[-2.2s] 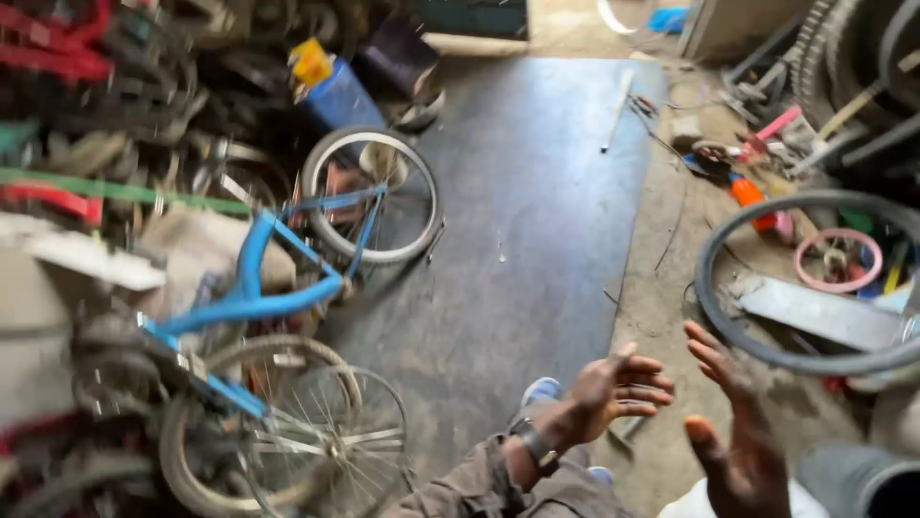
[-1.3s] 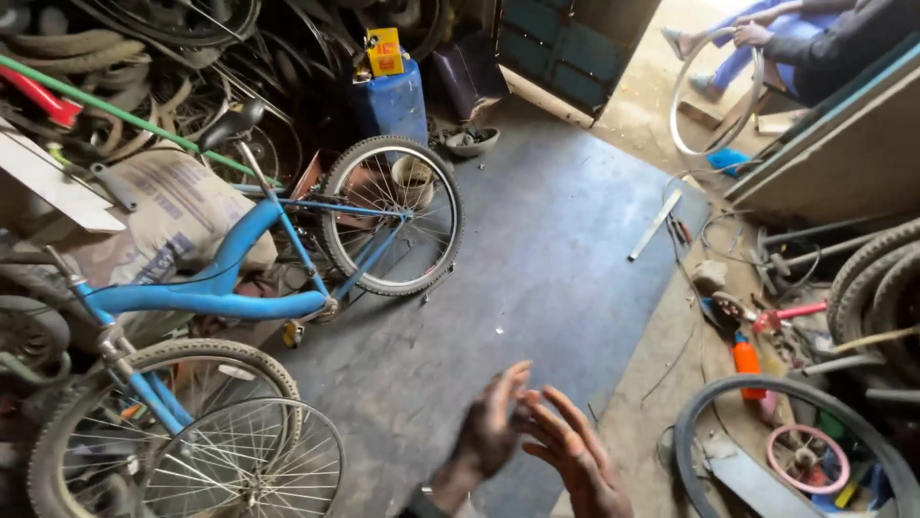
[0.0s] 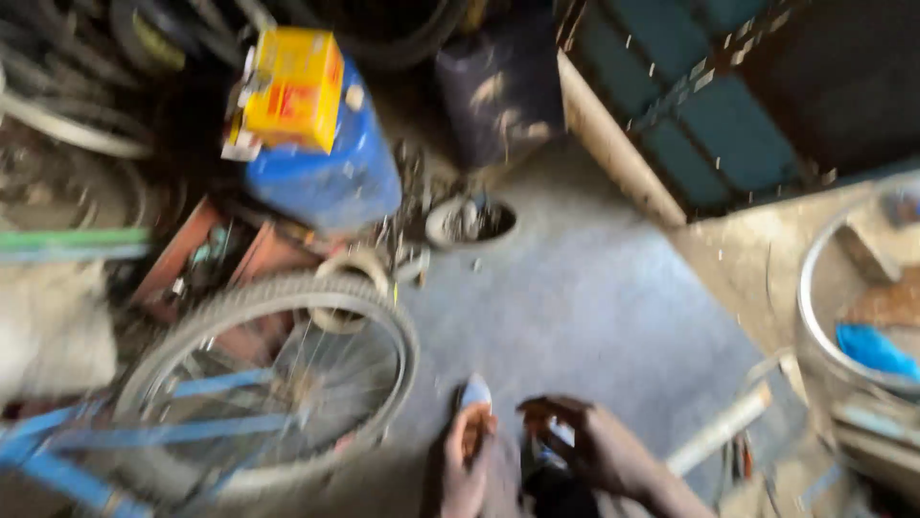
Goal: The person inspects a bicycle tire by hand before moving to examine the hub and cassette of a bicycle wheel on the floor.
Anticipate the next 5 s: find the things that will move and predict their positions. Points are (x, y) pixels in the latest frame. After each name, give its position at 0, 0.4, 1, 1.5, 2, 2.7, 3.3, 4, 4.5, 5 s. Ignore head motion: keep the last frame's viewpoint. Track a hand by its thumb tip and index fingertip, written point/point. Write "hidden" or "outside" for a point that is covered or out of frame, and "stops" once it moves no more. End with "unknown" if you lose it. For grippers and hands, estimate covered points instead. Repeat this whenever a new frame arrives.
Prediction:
grey bowl of small metal parts: (470, 223) (470, 223) (476, 214) (464, 209) (465, 274) (448, 277) (446, 259) stops
small packet with brake parts: (241, 129) (241, 129) (241, 129) (241, 129) (241, 129) (241, 129) (241, 129) (241, 129) (241, 129) (245, 101)
left hand: (511, 426)/(503, 415) (523, 269)/(521, 269) (466, 232)/(443, 237) (443, 241)/(429, 244) (439, 277)/(413, 276) (482, 259)/(469, 248) (462, 244)/(446, 237) (430, 233)/(419, 222) (351, 232)/(323, 220) (263, 100)/(233, 71)
right hand: (542, 418)/(521, 400) (529, 249)/(521, 257) (504, 220)/(499, 217) (500, 222)/(497, 218) (493, 266)/(492, 267) (477, 268)/(474, 271) (493, 220)/(492, 229) (422, 214)/(415, 209) (381, 109)/(371, 104) (302, 43)/(316, 42)

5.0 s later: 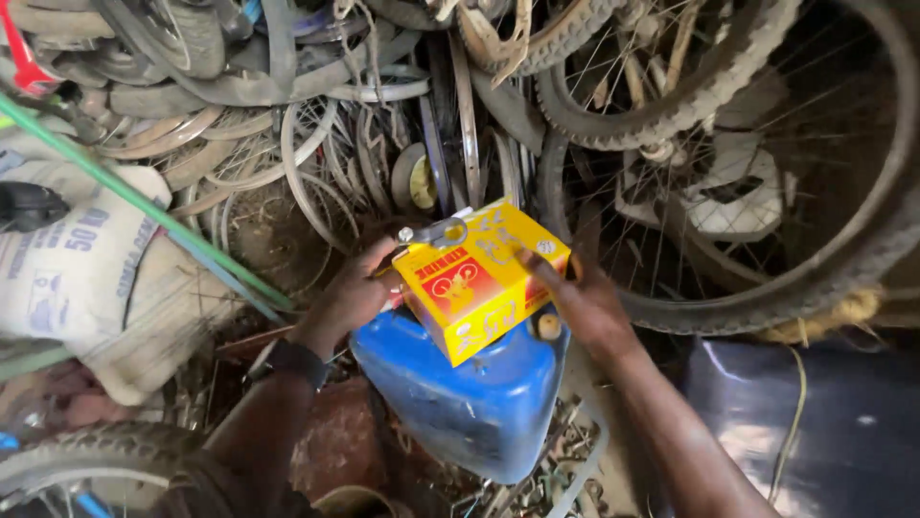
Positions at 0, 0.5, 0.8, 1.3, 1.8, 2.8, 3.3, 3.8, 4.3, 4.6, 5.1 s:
yellow cardboard box: (482, 279) (496, 280) (481, 283) (491, 302) (751, 416) outside outside outside stops
small packet with brake parts: (405, 266) (414, 232) (403, 223) (433, 257) (575, 412) outside outside outside stops
blue plastic jerrycan: (467, 381) (467, 381) (467, 381) (467, 381) (467, 381) (467, 381) (467, 381) (467, 381) (430, 343) (426, 350) (433, 339)
left hand: (407, 276)/(402, 226) (398, 268)/(411, 256) (380, 253)/(400, 258) (425, 278)/(440, 260) (549, 401)/(564, 418) outside outside outside (457, 415)/(421, 340) (448, 394)/(404, 330) (446, 307)/(388, 266)
right hand: (505, 242)/(532, 253) (548, 257)/(555, 273) (542, 262)/(532, 264) (577, 260)/(566, 276) (806, 377)/(797, 341) outside outside outside (490, 422)/(522, 341) (543, 456)/(549, 436) (533, 509)/(523, 493)

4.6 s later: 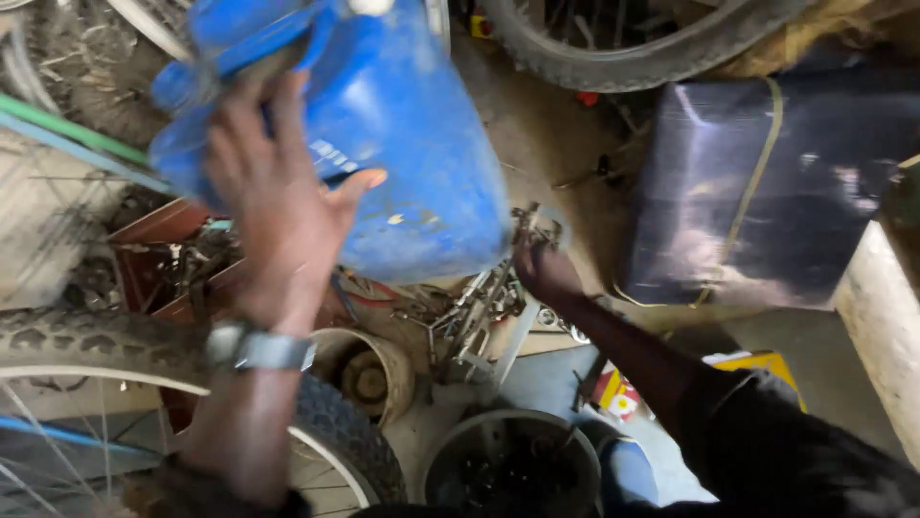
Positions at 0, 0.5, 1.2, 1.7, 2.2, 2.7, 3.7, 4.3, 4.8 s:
blue plastic jerrycan: (345, 144) (357, 140) (402, 127) (385, 107) stops
small metal ring tool: hidden (498, 306) (505, 311) (543, 252) (504, 246) (500, 245) (511, 249) (515, 297) (511, 288)
left hand: (384, 172)/(285, 72) (356, 77)/outside (454, 121)/(426, 30) (423, 246)/(413, 209) (482, 274)/(476, 239) (499, 282)/(489, 257) (480, 291)/(463, 250) (428, 284)/(433, 266) (380, 285)/(404, 281)
right hand: (511, 252)/(513, 233) (507, 309)/(495, 299) (502, 313)/(498, 299) (543, 264)/(521, 246) (535, 265)/(475, 227) (502, 257)/(492, 235) (524, 262)/(494, 233) (520, 291)/(478, 290) (504, 282)/(475, 286)

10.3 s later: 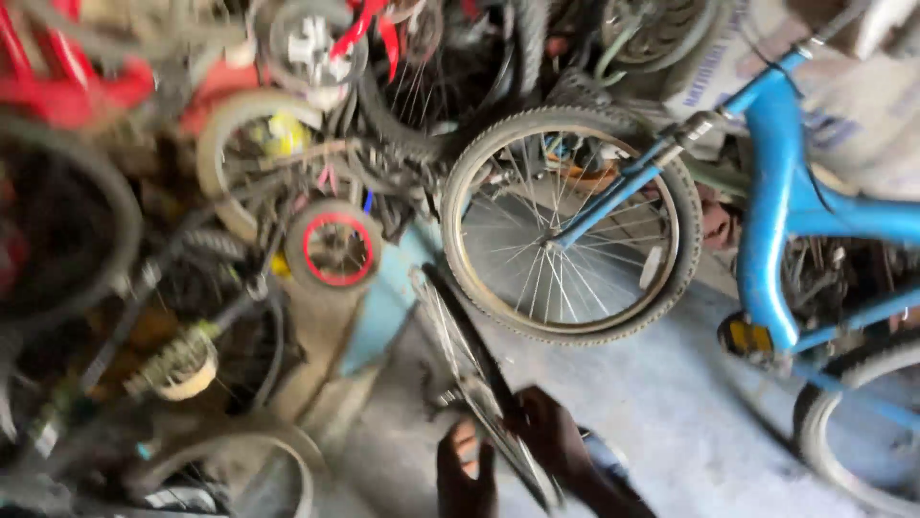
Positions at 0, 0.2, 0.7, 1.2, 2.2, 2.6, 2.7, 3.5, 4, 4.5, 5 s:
tireless spoked wheel with cassette: (486, 388) (501, 445) outside outside outside outside outside outside outside outside outside
left hand: (484, 435)/(465, 412) (518, 463)/(501, 432) outside outside outside outside outside outside outside outside outside
right hand: (500, 414)/(507, 407) outside outside outside outside outside outside outside outside outside outside

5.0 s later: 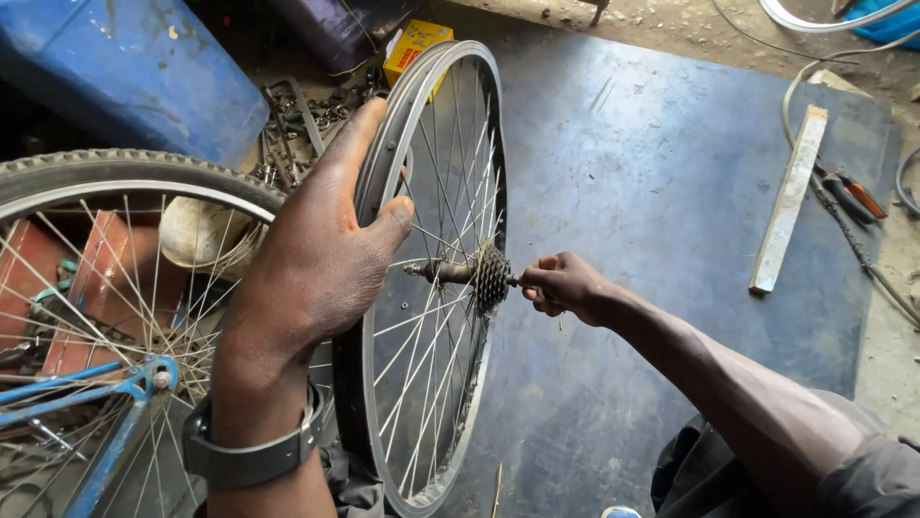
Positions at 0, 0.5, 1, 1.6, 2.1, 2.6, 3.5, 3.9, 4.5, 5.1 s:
tireless spoked wheel with cassette: (448, 272) (453, 270) (497, 256) (498, 252) (499, 250) (498, 247) (499, 238) (516, 243) (522, 268) (522, 255)
left hand: (403, 201)/(372, 95) (403, 165)/(370, 87) (436, 270)/(440, 259) (429, 259)/(440, 278) (424, 273)/(427, 269) (425, 252)/(434, 273) (399, 240)/(432, 267) (418, 243)/(430, 259) (437, 297)/(441, 301) (431, 276)/(443, 292)
right hand: (521, 284)/(533, 292) (524, 266)/(530, 275) (534, 245)/(533, 248) (518, 256)/(517, 244) (531, 250)/(530, 234) (543, 233)/(534, 227) (542, 232)/(534, 223) (553, 229)/(543, 218) (545, 244)/(540, 232) (545, 241)/(536, 232)

